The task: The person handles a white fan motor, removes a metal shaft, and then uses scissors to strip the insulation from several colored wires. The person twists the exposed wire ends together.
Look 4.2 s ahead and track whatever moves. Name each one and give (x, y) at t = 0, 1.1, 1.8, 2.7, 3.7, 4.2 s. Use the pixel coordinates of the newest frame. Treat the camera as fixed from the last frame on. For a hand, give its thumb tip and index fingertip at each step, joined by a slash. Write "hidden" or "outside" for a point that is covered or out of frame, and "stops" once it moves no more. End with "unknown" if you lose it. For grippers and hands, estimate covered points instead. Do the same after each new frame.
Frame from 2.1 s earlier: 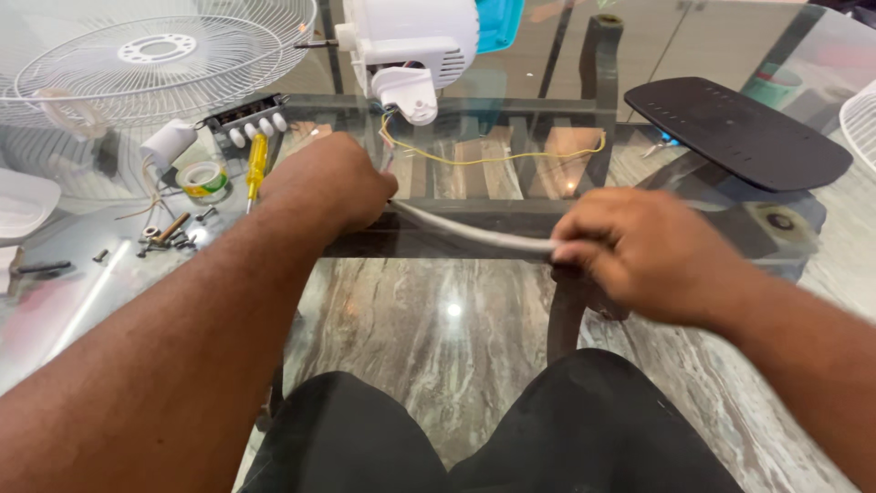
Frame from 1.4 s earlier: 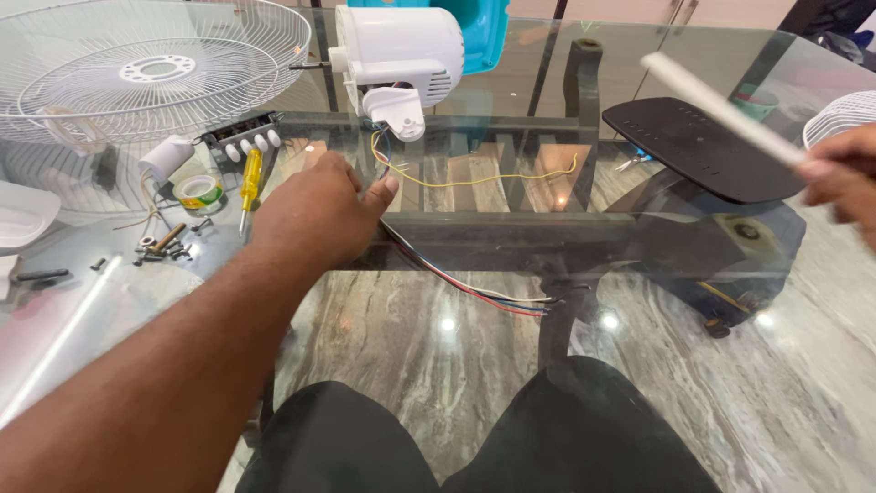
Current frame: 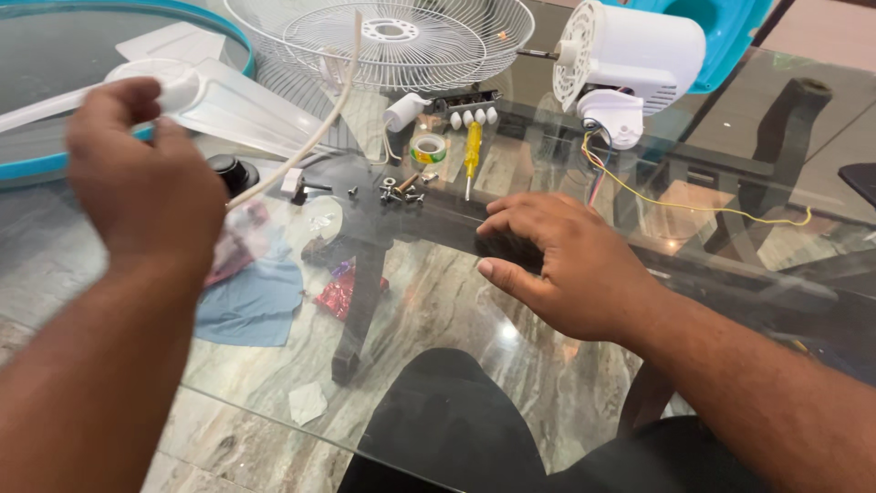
blue-handled scissors: outside outside outside (845, 227) outside outside
yellow motor wire: (677, 205) (677, 205) (677, 205) (677, 205) (772, 205) (720, 198)
left hand: (173, 116)/(159, 87) (580, 139)/(571, 118) (850, 280)/(815, 234) (768, 229)/(776, 223) (684, 223)/(719, 191) (650, 195)/(642, 200)
right hand: (488, 272)/(491, 236) (778, 282)/(802, 240) (869, 290)/outside outside outside outside

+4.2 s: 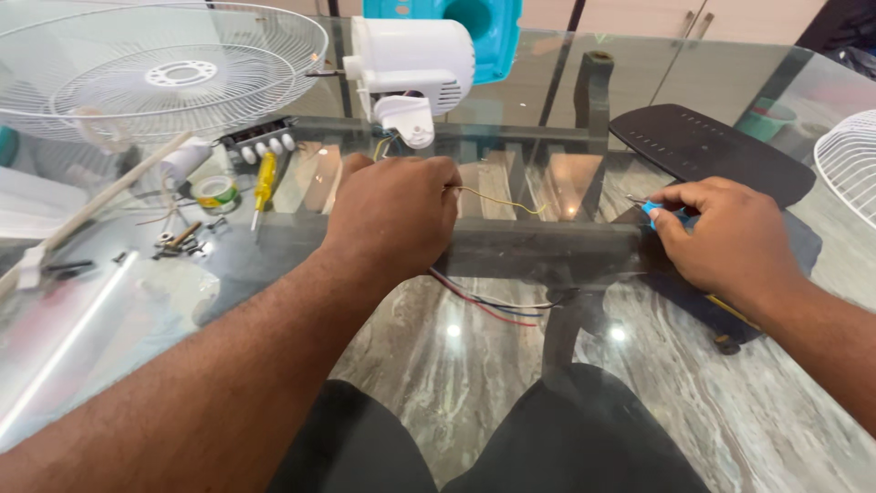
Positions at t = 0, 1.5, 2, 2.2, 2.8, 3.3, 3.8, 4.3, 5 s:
blue-handled scissors: (653, 208) (586, 232) (542, 275) (544, 276) (530, 287) (564, 294) (582, 268) (576, 270) (575, 270)
yellow motor wire: (472, 192) (439, 236) (462, 256) (461, 259) (515, 258) (503, 265) (500, 246) stops
left hand: (449, 194)/(449, 198) (421, 228)/(418, 231) (448, 243)/(434, 243) (448, 244)/(436, 247) (511, 282)/(495, 254) (473, 262)/(473, 253) (458, 240)/(472, 238) stops
right hand: (658, 215)/(657, 203) (574, 243)/(557, 232) (535, 308)/(529, 272) (533, 311)/(525, 273) (524, 334)/(510, 283) (556, 338)/(531, 300) (588, 319)/(565, 278) (583, 317)/(563, 283) (583, 319)/(603, 305)

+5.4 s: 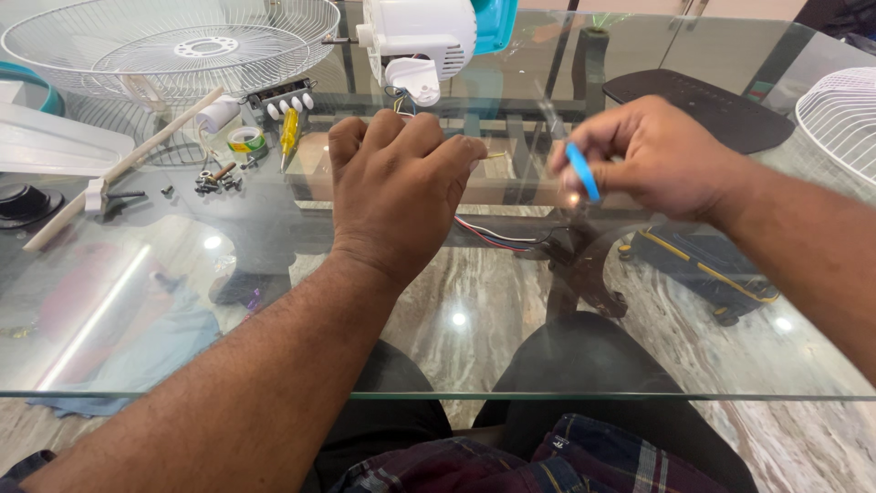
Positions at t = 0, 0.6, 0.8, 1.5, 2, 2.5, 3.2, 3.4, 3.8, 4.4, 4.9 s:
blue-handled scissors: (572, 153) (535, 191) (531, 197) (525, 206) (531, 209) (533, 209) (638, 124) (618, 127) (555, 173) (533, 201) (525, 211)
yellow motor wire: (494, 156) (495, 150) (500, 150) (503, 159) (497, 160) (391, 106) (335, 174) stops
bundle of colored motor wires: (475, 230) (475, 230) (475, 230) (475, 230) (475, 230) (475, 230) (508, 231) (506, 228) (469, 169) (444, 160) (447, 163)
left hand: (465, 159)/(470, 158) (483, 156)/(473, 159) (487, 158)/(480, 158) (494, 173)/(486, 165) (486, 168)/(480, 165) (485, 169)/(479, 166) (509, 221)/(504, 206) (501, 232)/(489, 221) (469, 169)/(462, 171) (466, 160)/(458, 152) (471, 165)/(463, 163)
right hand: (563, 181)/(553, 172) (531, 223)/(529, 179) (522, 235)/(520, 192) (514, 249)/(515, 209) (524, 247)/(518, 217) (528, 245)/(522, 218) (614, 126)/(606, 133) (600, 132)/(596, 138) (544, 196)/(546, 184) (526, 230)/(529, 196) (516, 247)/(522, 203)

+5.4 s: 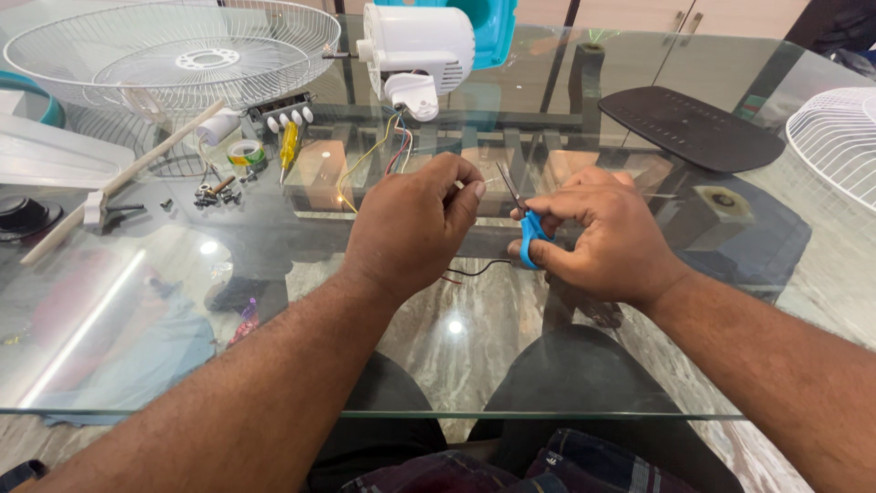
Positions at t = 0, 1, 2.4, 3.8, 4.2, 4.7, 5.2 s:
blue-handled scissors: (527, 219) (516, 227) (583, 162) (549, 193) stops
bundle of colored motor wires: (458, 189) (459, 177) (444, 245) (498, 154) (493, 140) (508, 141) (510, 140)
left hand: (478, 188)/(470, 184) (471, 169)/(464, 178) (462, 252)/(438, 249) (517, 145)/(513, 172) (504, 131)/(503, 171) (522, 133)/(526, 154) (521, 134)/(523, 148)
right hand: (521, 255)/(524, 218) (507, 266)/(514, 217) (565, 175)/(558, 169) (535, 221)/(540, 201) (535, 221)/(541, 198) (531, 224)/(532, 201) (534, 223)/(533, 202)

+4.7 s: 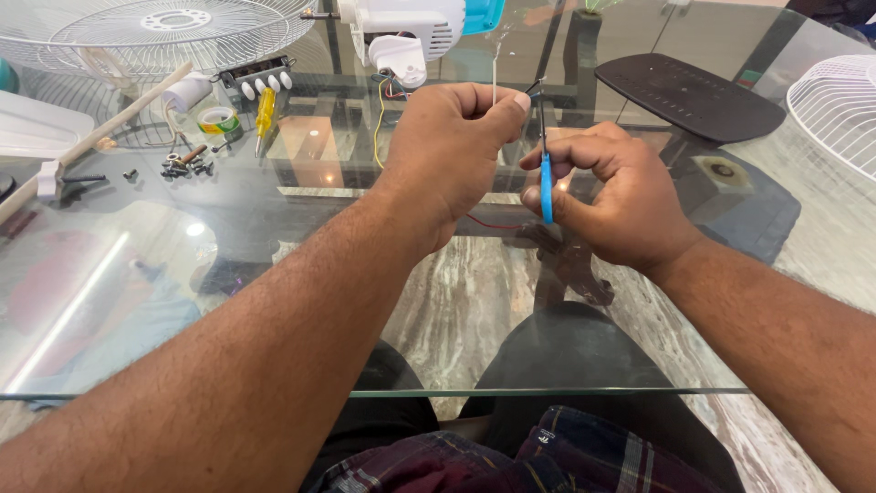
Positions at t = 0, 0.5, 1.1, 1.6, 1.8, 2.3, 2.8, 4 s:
blue-handled scissors: (545, 164) (548, 165) (615, 110) (604, 160) (600, 158) (602, 151) (604, 141) (604, 141)
yellow motor wire: (376, 153) (376, 153) (376, 153) (416, 169) (416, 152) (377, 174) stops
bundle of colored motor wires: (504, 107) (505, 106) (452, 178) (452, 178) (452, 178) (454, 163) (454, 171) (469, 146)
left hand: (519, 99)/(523, 123) (518, 99)/(519, 116) (418, 86)/(413, 83) (402, 182)/(400, 176) (408, 170)/(410, 163) (426, 142)/(403, 155) (424, 128)/(393, 115) (469, 164)/(469, 162)
right hand: (527, 201)/(529, 175) (530, 199)/(530, 177) (592, 126)/(617, 116) (616, 176)/(613, 157) (634, 163)/(619, 151) (492, 177)/(501, 158) (485, 169)/(493, 167) (502, 149)/(488, 135)

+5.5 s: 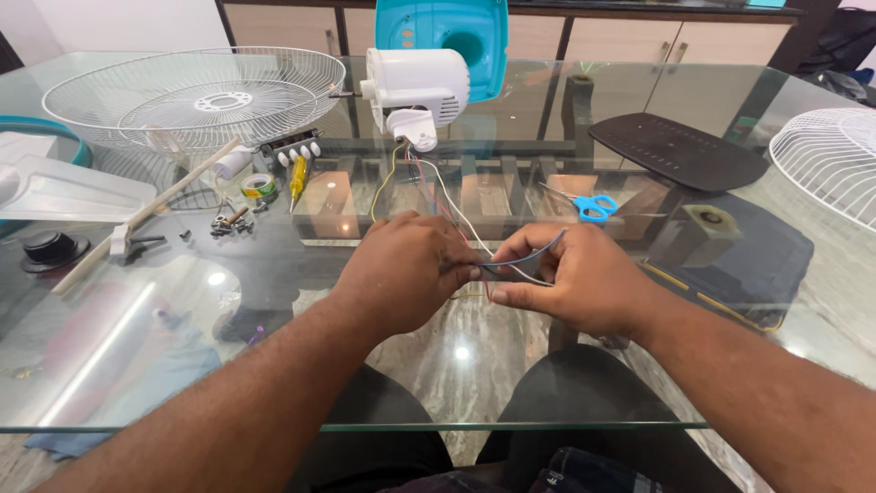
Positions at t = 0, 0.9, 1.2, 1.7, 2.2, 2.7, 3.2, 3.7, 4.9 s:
bundle of colored motor wires: (490, 267) (489, 258) (490, 263) (485, 266) (484, 267) (489, 265) (495, 271) (456, 247) (466, 250)
left hand: (477, 277)/(478, 268) (297, 85)/(316, 70) (279, 50)/(293, 36) (270, 25)/(280, 13) (282, 30)/(286, 17) (318, 45)/(316, 30) (489, 288)/(499, 272) (470, 253)/(467, 246) (468, 253)/(468, 254)
right hand: (502, 294)/(510, 271) (510, 280)/(513, 277) (513, 283)/(512, 280) (503, 284)/(509, 285) (504, 285)/(509, 286) (512, 284)/(513, 280) (535, 259)/(530, 250) (569, 237)/(560, 214) (549, 222)/(537, 220)

